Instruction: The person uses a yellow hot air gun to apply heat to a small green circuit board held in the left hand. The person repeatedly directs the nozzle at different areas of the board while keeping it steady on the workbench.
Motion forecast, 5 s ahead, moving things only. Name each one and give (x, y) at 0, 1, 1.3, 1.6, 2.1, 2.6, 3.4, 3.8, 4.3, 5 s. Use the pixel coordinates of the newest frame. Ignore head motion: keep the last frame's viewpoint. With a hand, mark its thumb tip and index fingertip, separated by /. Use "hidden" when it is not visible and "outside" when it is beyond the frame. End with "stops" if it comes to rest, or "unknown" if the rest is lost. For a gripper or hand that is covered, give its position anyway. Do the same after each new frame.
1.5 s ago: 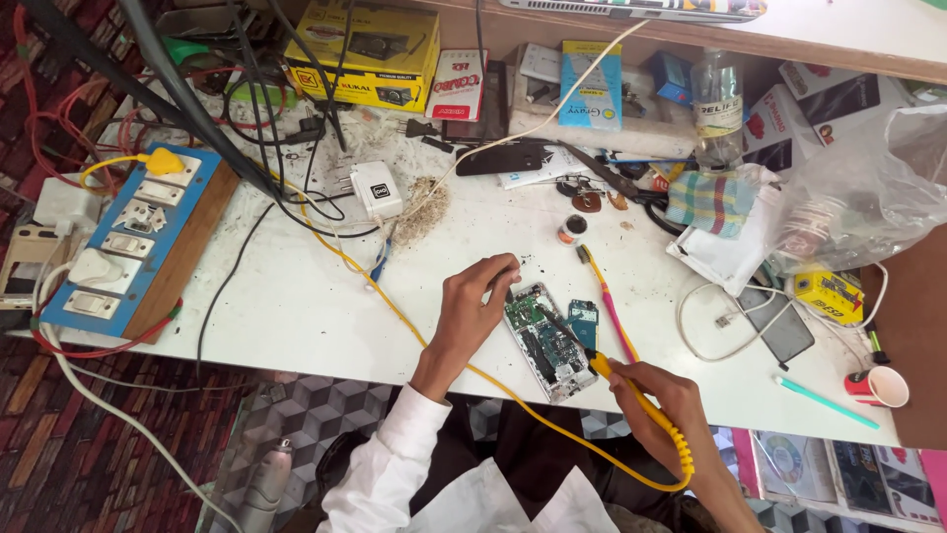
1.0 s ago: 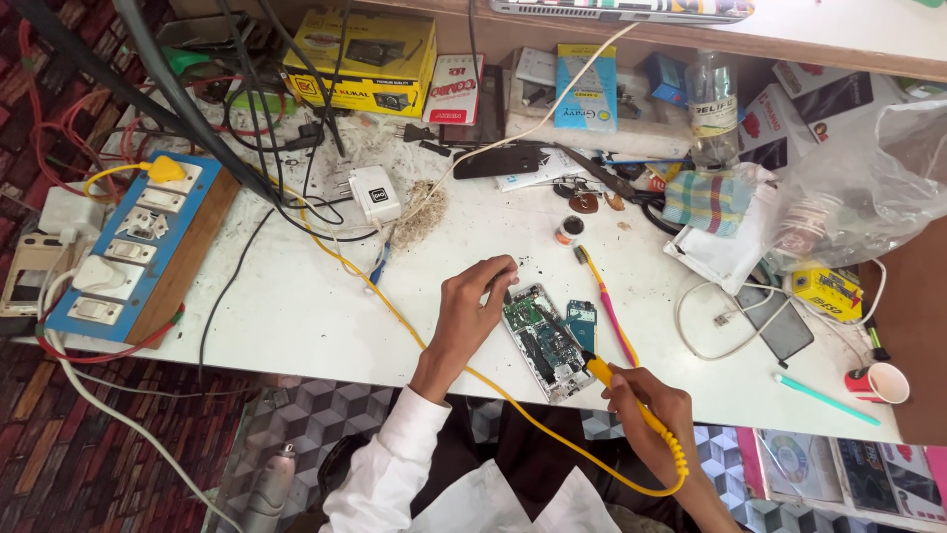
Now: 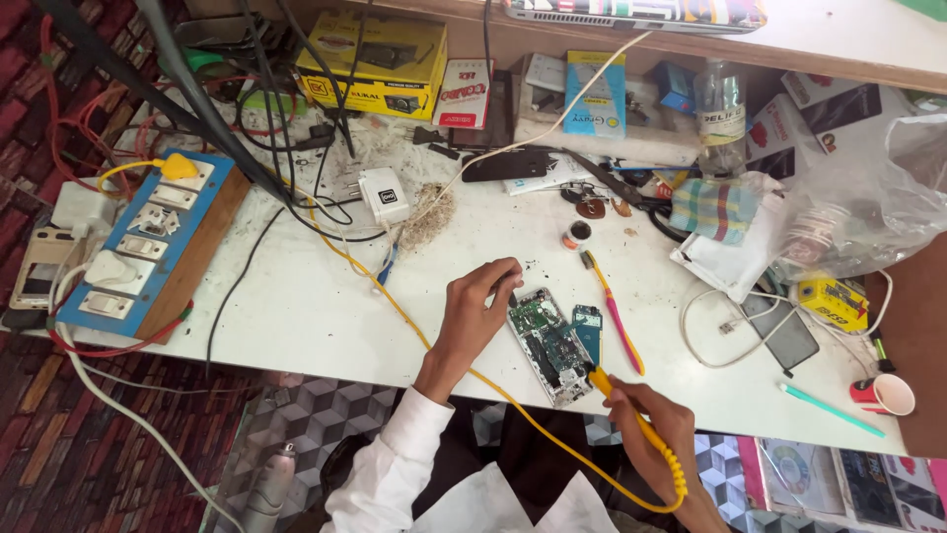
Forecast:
yellow soldering iron: (616, 395) (641, 305) (620, 388) (616, 393) (613, 393) (610, 395) (625, 401) (616, 401) (614, 400) (645, 445)
left hand: (518, 279)/(516, 265) (518, 277)/(519, 263) (518, 278)/(520, 263) (518, 279)/(521, 265) (518, 278)/(520, 264) (520, 280)/(522, 265) (521, 281)/(522, 268) (523, 281)/(522, 268) (520, 284)/(522, 271) (541, 298)/(544, 285)
right hand: (617, 395)/(612, 381) (639, 306)/(640, 296) (627, 382)/(619, 373) (620, 390)/(612, 382) (618, 389)/(610, 381) (617, 392)/(611, 386) (634, 395)/(622, 391) (623, 404)/(615, 390) (624, 397)/(612, 388) (661, 447)/(654, 438)

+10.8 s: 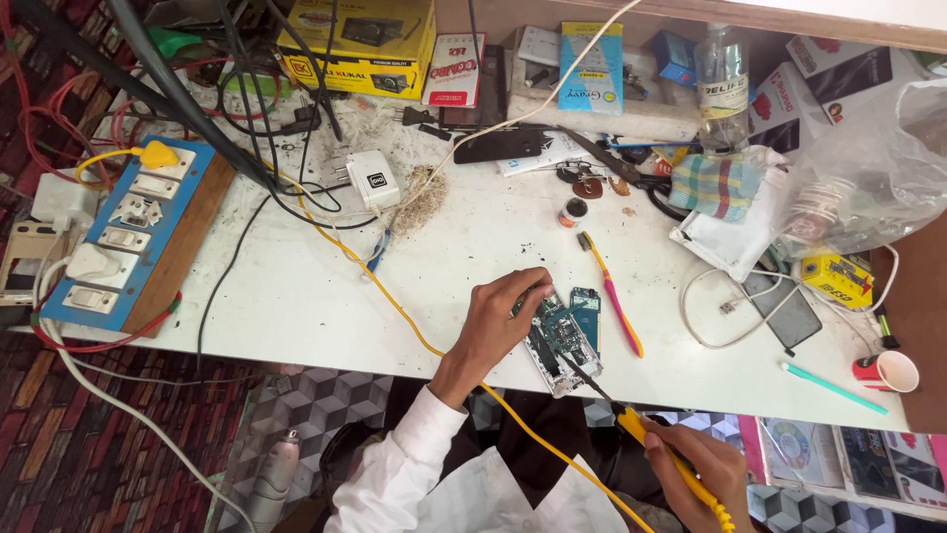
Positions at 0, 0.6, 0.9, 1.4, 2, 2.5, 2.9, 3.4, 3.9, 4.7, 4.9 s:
yellow soldering iron: (641, 432) (640, 432) (642, 435) (653, 426) (642, 421) (652, 414) (643, 406) (643, 407) (640, 404) stops
right hand: (652, 439)/(650, 422) (650, 440)/(649, 422) (652, 442)/(650, 424) (663, 434)/(661, 420) (651, 429)/(649, 411) (658, 422)/(658, 405) (650, 415)/(649, 397) (652, 418)/(650, 401) (644, 422)/(639, 398) (657, 407)/(650, 393) (658, 406)/(647, 392)

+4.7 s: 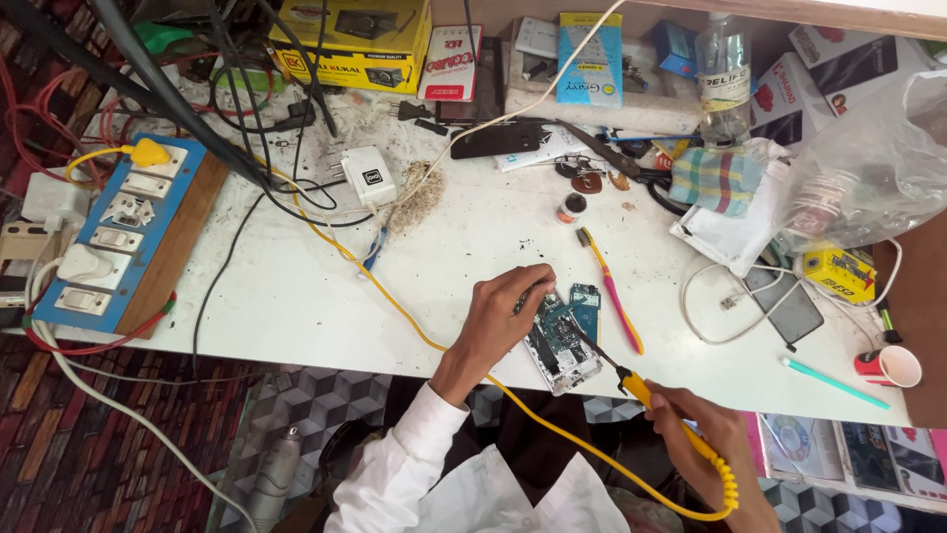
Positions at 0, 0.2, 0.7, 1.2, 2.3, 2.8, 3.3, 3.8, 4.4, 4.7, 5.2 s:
thin dark tweezers: (522, 299) (524, 299) (524, 300) (523, 299) (521, 297) (522, 298) (528, 299) (522, 297) (512, 293) (506, 292) (502, 289)
left hand: (550, 286)/(552, 271) (550, 287)/(552, 271) (551, 287)/(553, 273) (551, 286)/(552, 273) (547, 286)/(548, 271) (548, 287)/(549, 272) (553, 292)/(554, 276) (548, 286)/(550, 271) (537, 290)/(539, 276) (532, 287)/(535, 274) (526, 284)/(531, 273)

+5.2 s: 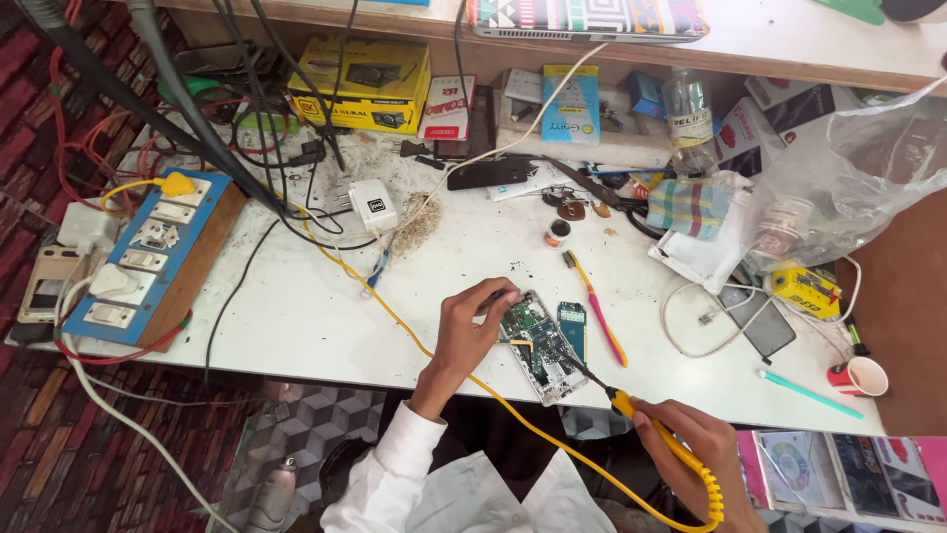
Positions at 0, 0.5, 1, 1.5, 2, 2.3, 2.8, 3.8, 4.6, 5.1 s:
yellow soldering iron: (630, 410) (623, 411) (606, 421) (604, 417) (608, 420) (621, 407) (618, 406) (615, 383) stops
thin dark tweezers: (490, 302) (486, 304) (486, 311) (489, 309) (498, 300) (501, 306) (504, 311) (510, 315) (518, 318) (517, 319)
left hand: (512, 297)/(516, 287) (508, 300)/(512, 290) (508, 309)/(512, 298) (512, 307)/(515, 296) (523, 294)/(524, 282) (525, 299)/(527, 288) (529, 302)/(532, 290) (535, 305)/(537, 294) (543, 307)/(543, 297) (544, 310)/(543, 300)
right hand: (638, 417)/(634, 402) (631, 421)/(626, 403) (609, 429)/(603, 411) (608, 429)/(603, 411) (613, 430)/(606, 409) (626, 418)/(622, 399) (624, 418)/(620, 399) (617, 391)/(614, 374) stops

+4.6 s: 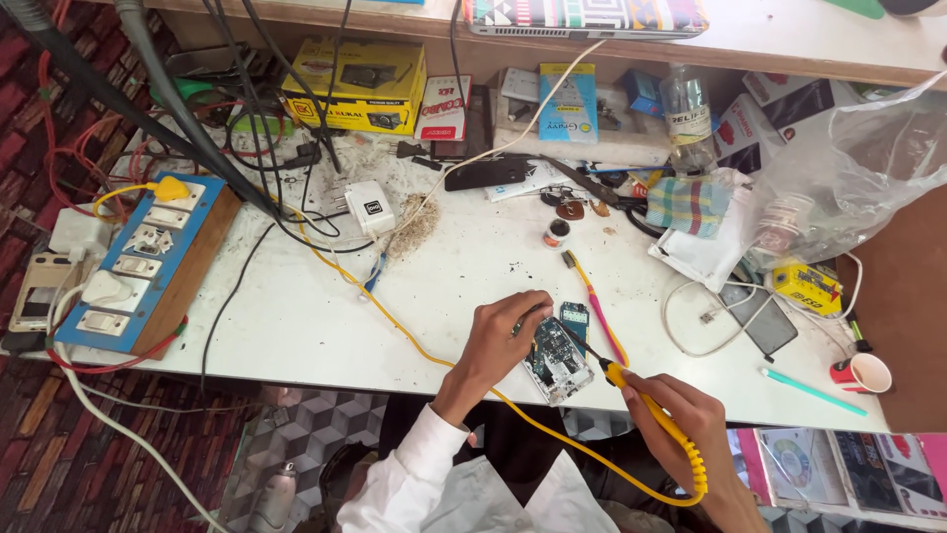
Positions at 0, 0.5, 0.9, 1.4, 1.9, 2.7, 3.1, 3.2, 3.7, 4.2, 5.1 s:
yellow soldering iron: (626, 383) (623, 383) (612, 368) (609, 367) (608, 364) (624, 370) (632, 422) stops
right hand: (630, 392)/(626, 375) (628, 391)/(624, 374) (615, 373)/(610, 359) (611, 370)/(606, 355) (602, 373)/(598, 355) (628, 373)/(625, 361) (643, 424)/(641, 414) (643, 428)/(640, 417) (639, 437)/(637, 421) (646, 424)/(643, 417) (644, 427)/(641, 417)

